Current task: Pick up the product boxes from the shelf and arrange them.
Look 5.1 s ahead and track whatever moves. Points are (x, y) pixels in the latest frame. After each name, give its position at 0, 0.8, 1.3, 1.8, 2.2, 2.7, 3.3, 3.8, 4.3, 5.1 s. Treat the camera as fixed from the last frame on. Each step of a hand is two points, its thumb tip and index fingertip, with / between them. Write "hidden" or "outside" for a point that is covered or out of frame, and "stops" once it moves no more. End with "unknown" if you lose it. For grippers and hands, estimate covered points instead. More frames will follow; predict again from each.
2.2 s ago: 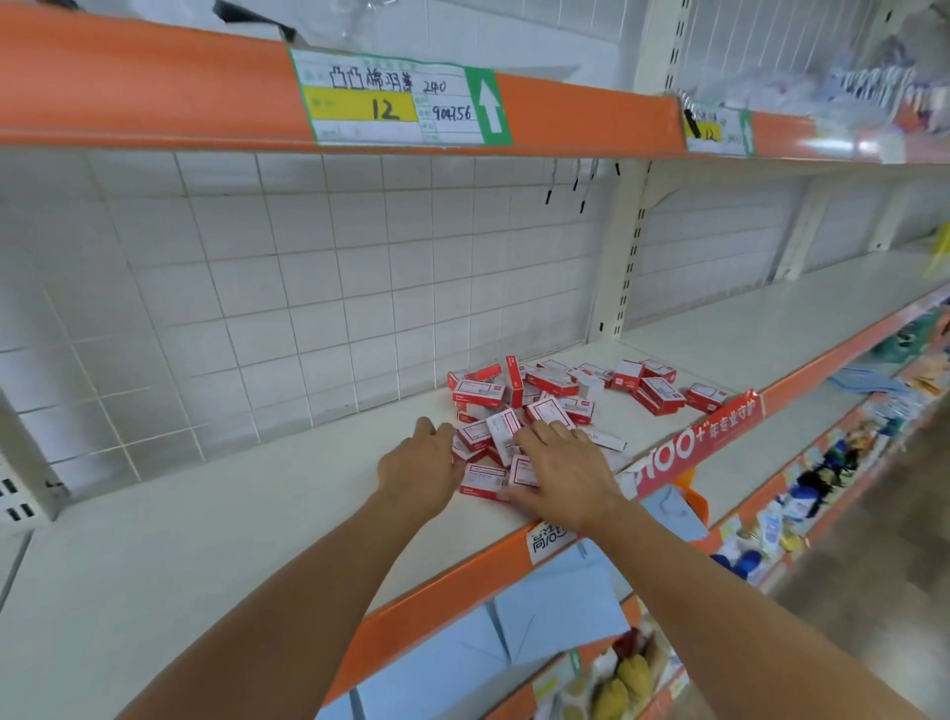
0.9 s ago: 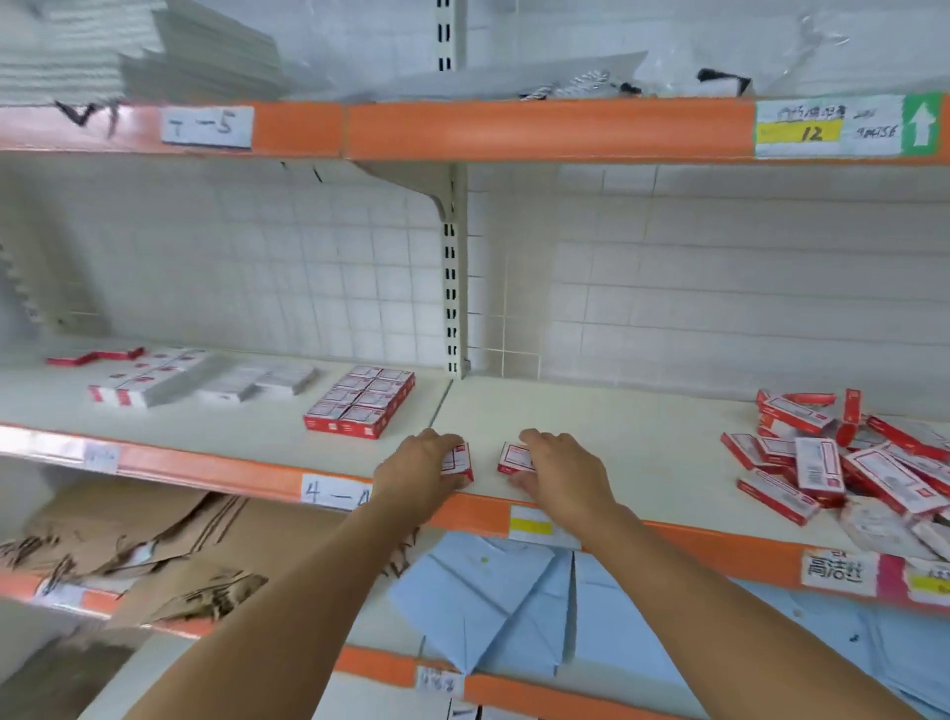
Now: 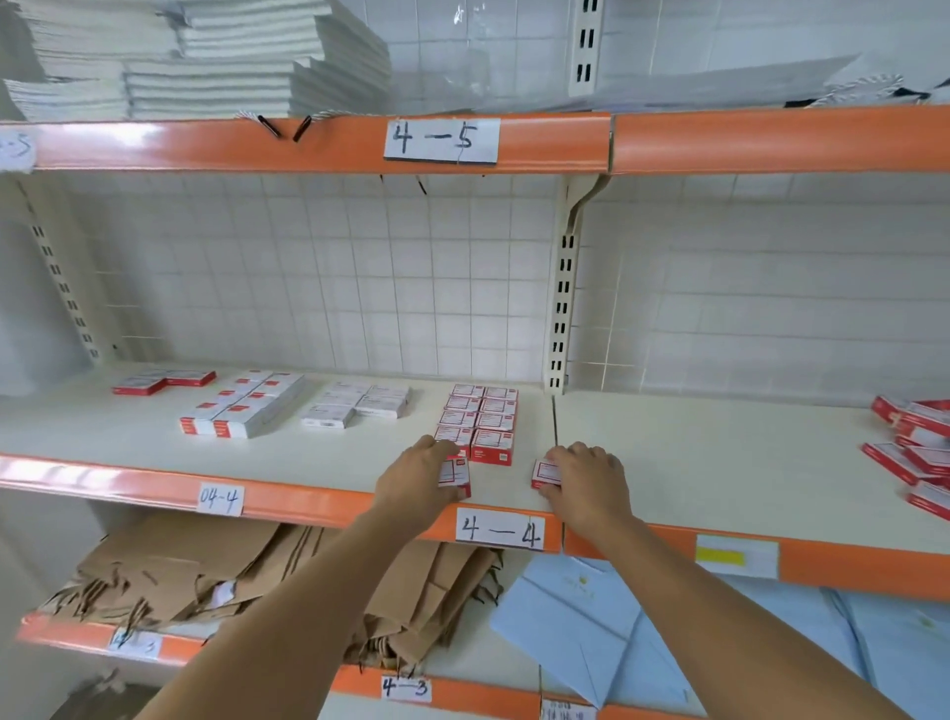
red and white small box: (454, 474) (454, 465) (454, 462) (468, 460) stops
red and white small box: (546, 474) (557, 479) (535, 468) (464, 438) (254, 466) (77, 459) (123, 403) (147, 388) stops
left hand: (464, 484)/(459, 444) (432, 468)/(433, 450) (440, 448)/(430, 425) (356, 452)/(348, 435) (143, 495)/(142, 472) outside (62, 412)/(72, 400) (122, 391)/(138, 375) (133, 384)/(152, 375) (134, 382)/(150, 371)
right hand: (540, 475)/(545, 451) (454, 459)/(464, 443) (518, 457)/(531, 434) (469, 441)/(476, 411) (269, 467)/(278, 443) (95, 460)/(114, 433) (135, 409)/(151, 387) (161, 396)/(173, 381) (168, 384)/(173, 379) (168, 381)/(182, 370)

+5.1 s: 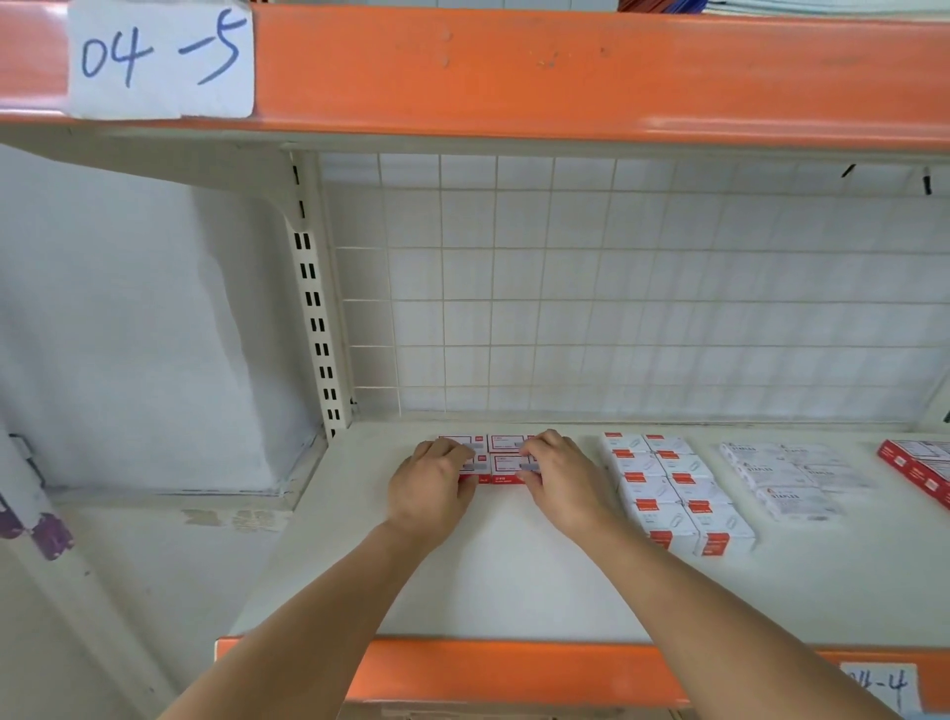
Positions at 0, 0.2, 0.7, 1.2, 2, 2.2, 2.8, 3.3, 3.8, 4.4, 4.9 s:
left hand: (472, 466)/(472, 445) (503, 465)/(499, 439) (786, 525)/(760, 486) outside outside outside outside outside outside outside outside
right hand: (520, 460)/(518, 440) (551, 456)/(553, 434) (892, 538)/(891, 507) outside outside outside outside outside outside outside outside

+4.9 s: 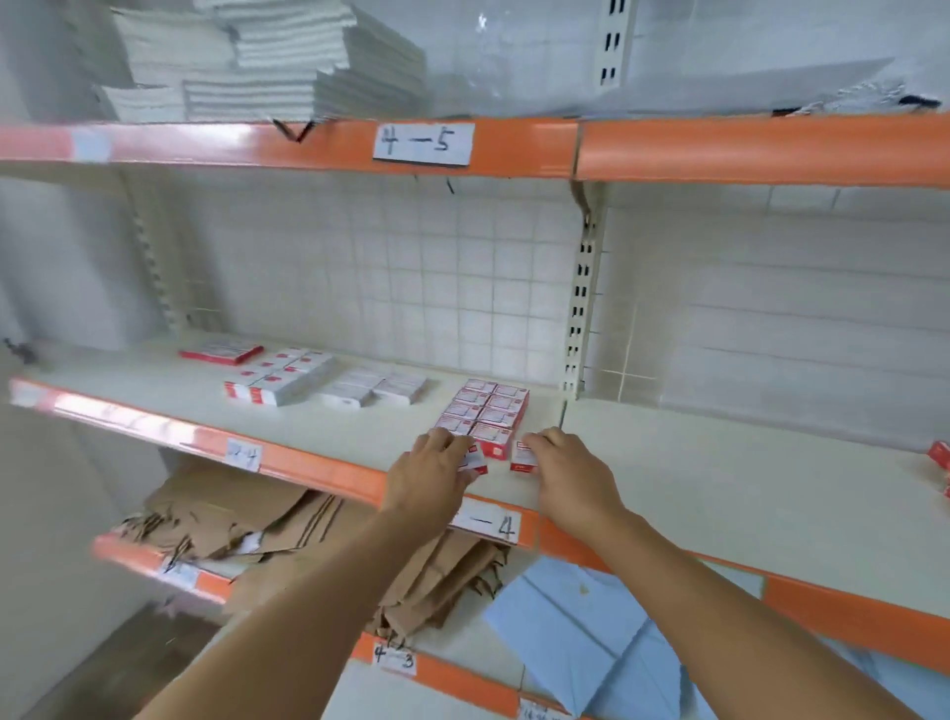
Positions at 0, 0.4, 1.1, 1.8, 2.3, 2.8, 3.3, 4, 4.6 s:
red and white small box: (472, 459) (230, 489) (118, 417) (139, 366) (160, 364) (154, 358) (146, 354) (144, 350) (145, 346)
red and white small box: (524, 456) (304, 472) (169, 403) (172, 369) (183, 368) (181, 364) (169, 364) (173, 357) (176, 353)
left hand: (474, 461)/(471, 432) (237, 489)/(240, 457) (124, 417)/(127, 397) (150, 371)/(162, 356) (173, 372)/(192, 356) (171, 366)/(191, 356) (169, 364)/(187, 357) (171, 359)/(191, 354) (175, 359)/(195, 351)
right hand: (546, 468)/(524, 430) (323, 478)/(307, 448) (181, 407)/(170, 382) (191, 377)/(188, 357) (195, 374)/(206, 360) (194, 370)/(213, 356) (202, 355)/(214, 360) (203, 365)/(209, 359) (207, 362)/(215, 355)

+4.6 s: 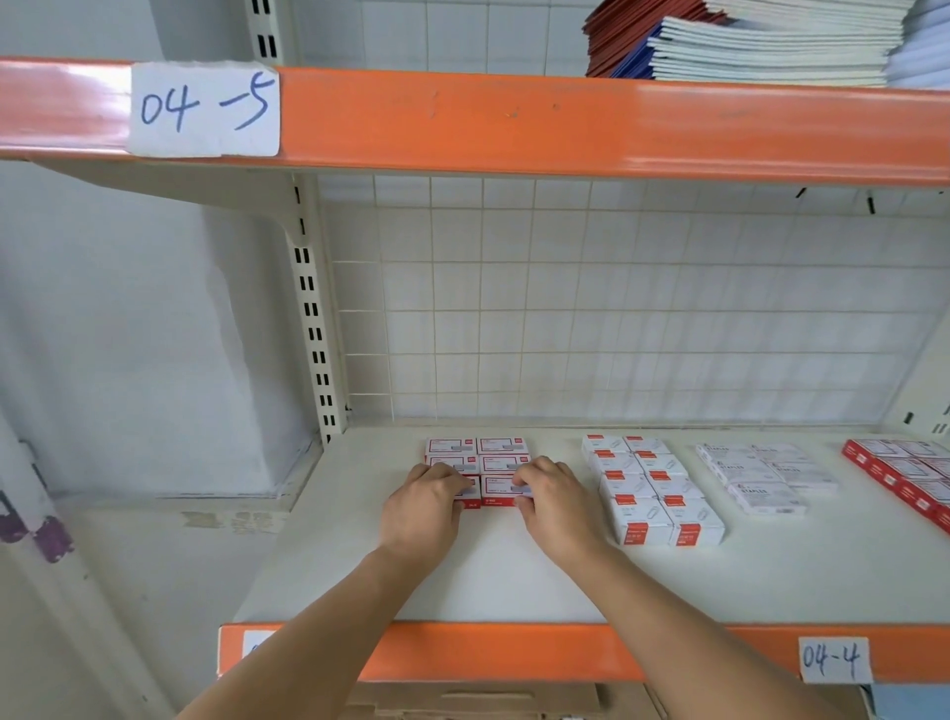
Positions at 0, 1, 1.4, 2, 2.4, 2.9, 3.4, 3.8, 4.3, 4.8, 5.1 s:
left hand: (456, 491)/(471, 470) (883, 558)/(842, 520) outside outside outside outside outside outside outside outside outside
right hand: (518, 487)/(511, 471) outside outside outside outside outside outside outside outside outside outside

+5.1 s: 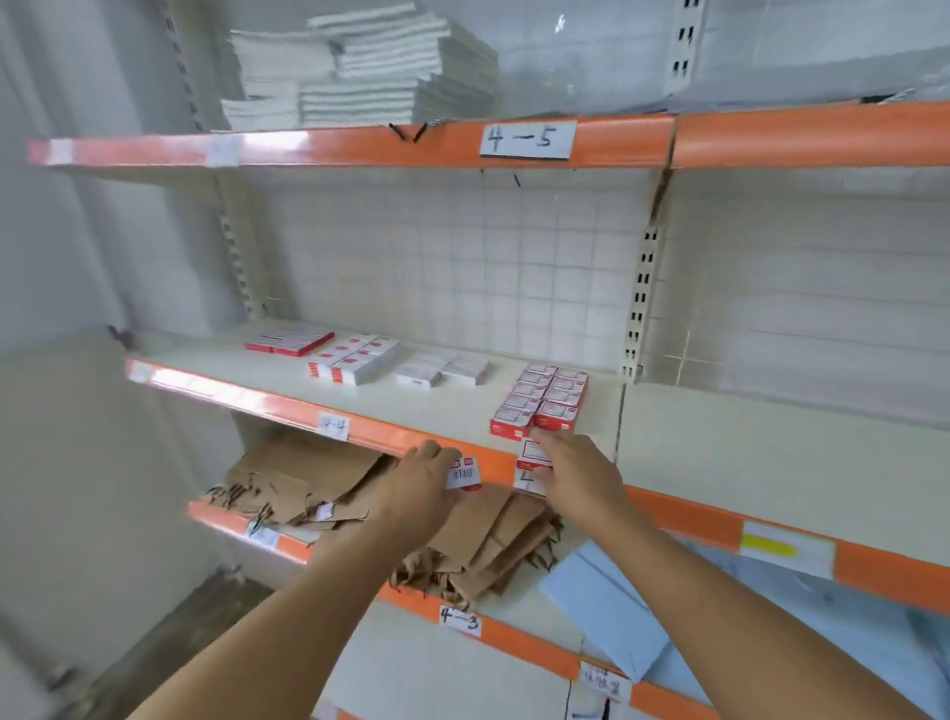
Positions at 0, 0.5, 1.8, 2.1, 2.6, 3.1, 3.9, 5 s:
red and white small box: (462, 474) (231, 481) (224, 354) (228, 353) (214, 344) (211, 347) (224, 340) (223, 340)
red and white small box: (534, 453) (302, 443) (252, 357) (251, 357) (248, 352) (247, 352) (248, 346) (238, 345)
left hand: (462, 484)/(461, 450) (237, 487)/(242, 458) (235, 363)/(245, 346) (241, 365)/(248, 350) (234, 338)/(232, 350) (234, 359)/(247, 348) (246, 352)/(261, 345) (374, 416)/(407, 405)
right hand: (537, 463)/(530, 428) (305, 449)/(302, 418) (256, 366)/(268, 349) (262, 364)/(273, 348) (268, 361)/(272, 345) (271, 363)/(283, 345) (278, 359)/(283, 349) (417, 442)/(457, 424)

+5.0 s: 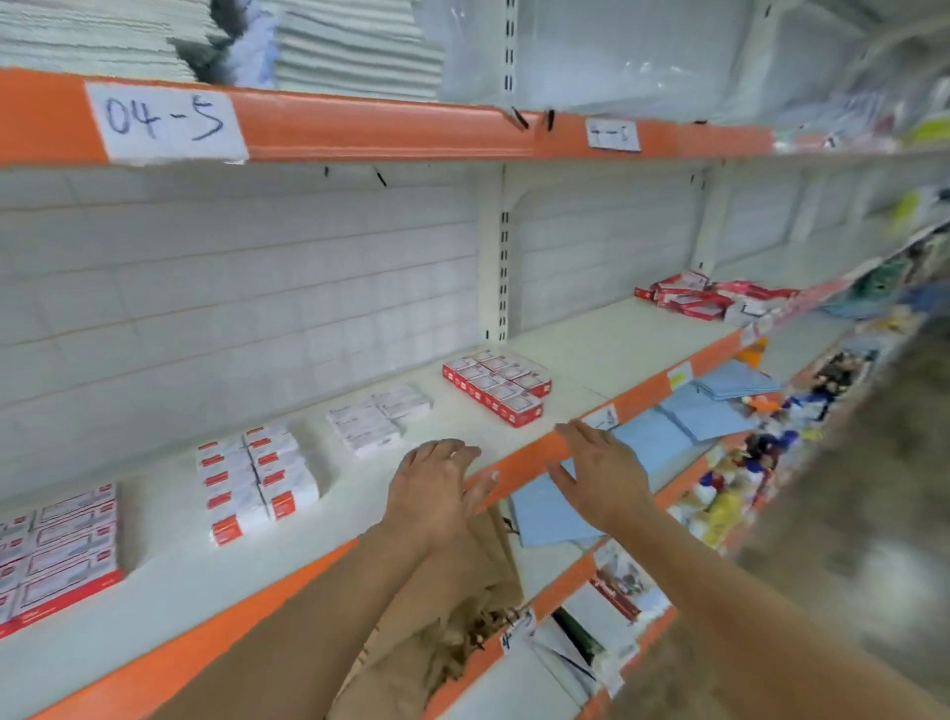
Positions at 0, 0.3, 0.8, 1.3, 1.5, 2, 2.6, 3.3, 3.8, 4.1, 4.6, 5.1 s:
red and white small box: hidden hidden hidden (684, 285) (684, 285) (690, 282) (690, 281) (702, 292) (654, 329) (625, 367) (575, 524) (430, 657)
red and white small box: hidden hidden hidden (740, 285) (740, 285) (740, 282) (727, 286) (720, 291) (677, 323) (643, 352) (592, 479) (418, 569)
left hand: (492, 467)/(482, 442) (650, 455)/(631, 432) (733, 379)/(720, 366) (740, 341)/(734, 332) (739, 324)/(731, 312) (703, 291)/(701, 268) (709, 287)/(705, 276) (713, 292)/(705, 277) (672, 323)/(658, 312) (651, 362)/(631, 347) (614, 508)/(580, 489) (476, 623)/(430, 608)
right hand: (548, 456)/(556, 418) (669, 444)/(674, 411) (747, 381)/(751, 361) (777, 337)/(780, 323) (776, 318)/(773, 308) (748, 290)/(745, 280) (731, 288)/(730, 285) (729, 296)/(717, 281) (694, 321)/(671, 309) (663, 348)/(639, 339) (616, 475)/(580, 459) (446, 550)/(400, 537)

